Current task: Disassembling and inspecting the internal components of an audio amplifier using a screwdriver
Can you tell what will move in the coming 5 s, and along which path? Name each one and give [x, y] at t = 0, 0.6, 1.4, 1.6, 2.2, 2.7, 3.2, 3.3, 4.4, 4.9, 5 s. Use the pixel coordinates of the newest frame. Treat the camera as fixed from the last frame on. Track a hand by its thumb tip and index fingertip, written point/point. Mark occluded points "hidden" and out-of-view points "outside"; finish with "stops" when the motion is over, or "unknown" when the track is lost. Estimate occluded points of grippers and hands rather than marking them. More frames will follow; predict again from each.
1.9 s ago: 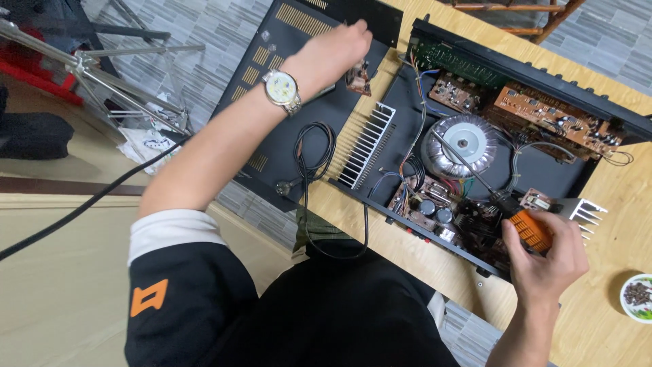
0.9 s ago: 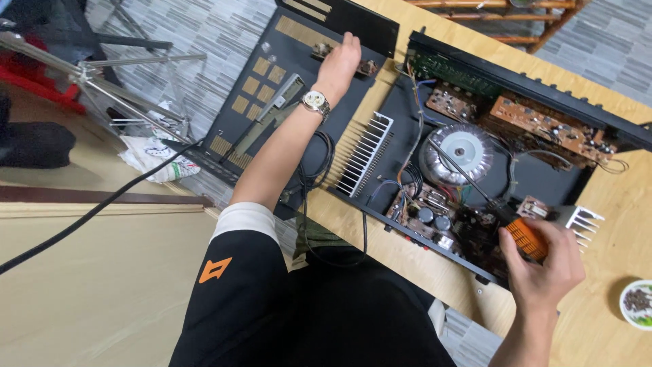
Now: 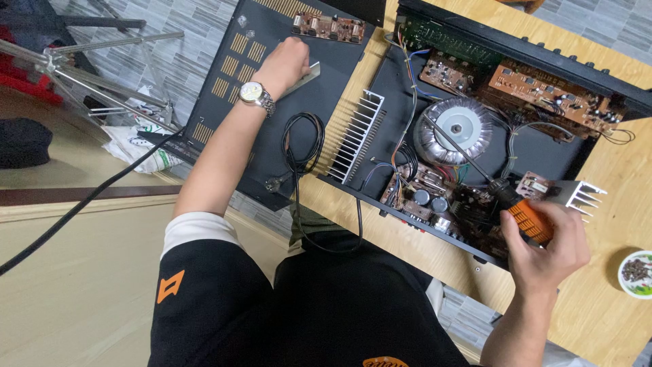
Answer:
orange-handled screwdriver: [511, 202] outside [440, 199] [440, 171] [443, 153] [441, 152] [443, 151] [442, 151] [461, 139] [451, 143] [451, 144]
left hand: [308, 70]/[301, 72] [330, 141]/[328, 124] [414, 222]/[412, 187] [421, 183]/[423, 158] [429, 155]/[428, 134] [426, 153]/[424, 133] [419, 150]/[425, 133] [417, 149]/[424, 132] [432, 129]/[442, 115] [423, 127]/[421, 128] [427, 124]/[417, 133]
right hand: [508, 207]/[538, 205] outside/[643, 247] [423, 199]/[434, 184] [416, 177]/[421, 157] [427, 155]/[430, 137] [424, 157]/[429, 136] [424, 156]/[429, 137] [423, 156]/[431, 137] [435, 141]/[451, 117] [431, 150]/[446, 125] [429, 153]/[446, 122]

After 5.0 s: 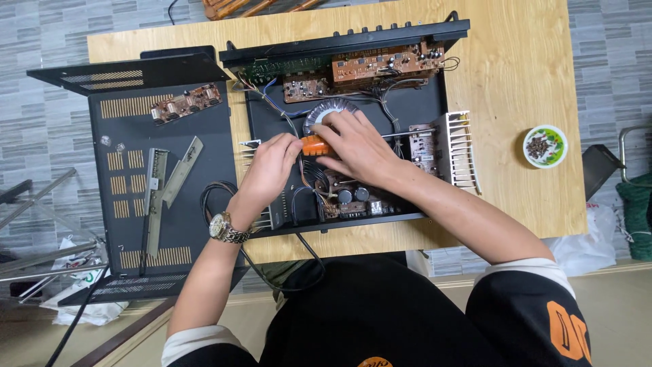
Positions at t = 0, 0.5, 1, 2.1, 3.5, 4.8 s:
left hand: [301, 141]/[301, 150] [298, 150]/[301, 130] [300, 146]/[305, 127] [294, 139]/[297, 130] [302, 147]/[299, 139] [315, 147]/[312, 129]

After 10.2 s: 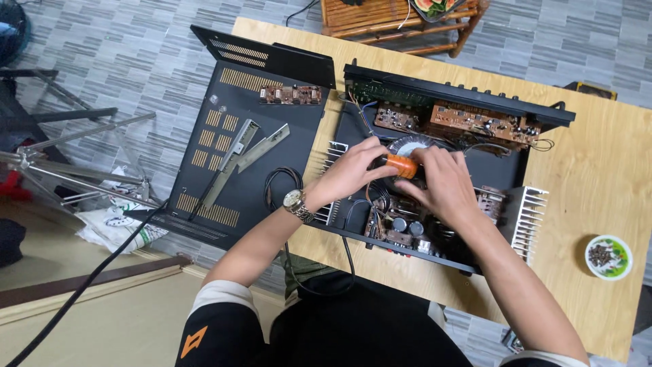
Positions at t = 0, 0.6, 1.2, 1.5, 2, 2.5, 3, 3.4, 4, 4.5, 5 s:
left hand: [395, 174]/[390, 159] [395, 171]/[392, 159] [395, 175]/[397, 151] [393, 173]/[393, 157] [393, 175]/[394, 158] [391, 172]/[394, 154] [387, 171]/[392, 151] [390, 174]/[396, 151] [393, 172]/[394, 156] [391, 171]/[393, 155] [394, 161]/[389, 160]

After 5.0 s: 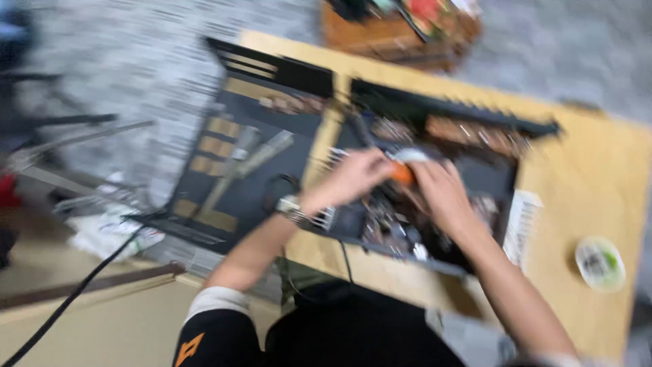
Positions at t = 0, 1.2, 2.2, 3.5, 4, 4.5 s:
orange-handled screwdriver: [411, 176] [649, 316] [620, 282] [593, 288] [601, 289] [610, 287]
left hand: [394, 166]/[389, 166] [489, 205]/[486, 203] [498, 206]/[491, 203] [282, 140]/[277, 145] [289, 139]/[286, 142] [293, 135]/[286, 141]
right hand: [401, 187]/[406, 162] outside/[640, 306] [622, 278]/[631, 254] [614, 288]/[605, 250] [610, 287]/[607, 256] [601, 301]/[612, 260]

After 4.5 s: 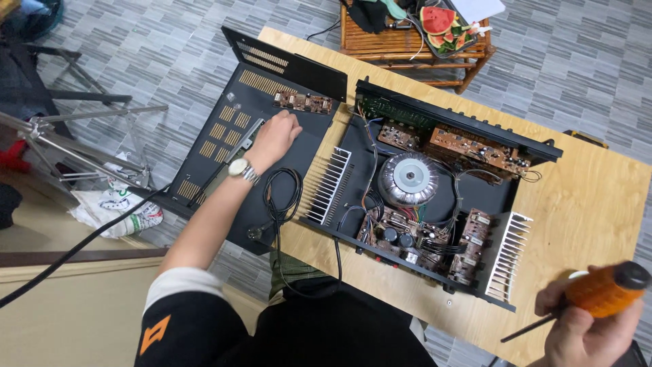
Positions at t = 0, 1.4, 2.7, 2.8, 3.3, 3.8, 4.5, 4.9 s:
orange-handled screwdriver: [589, 299] [400, 207] [401, 205] [402, 205] stops
left hand: [299, 129]/[292, 134] [378, 202]/[385, 188] [383, 198]/[387, 186] [383, 198]/[387, 186] [386, 192]/[383, 196] [373, 198]/[383, 184] [380, 193]/[372, 200] [374, 199]/[384, 187]
right hand: [578, 310]/[593, 274] [390, 216]/[395, 196] [389, 215]/[396, 192] [388, 217]/[396, 192] [390, 218]/[399, 195] [395, 218]/[404, 193] [391, 218]/[403, 201] [394, 215]/[406, 193]

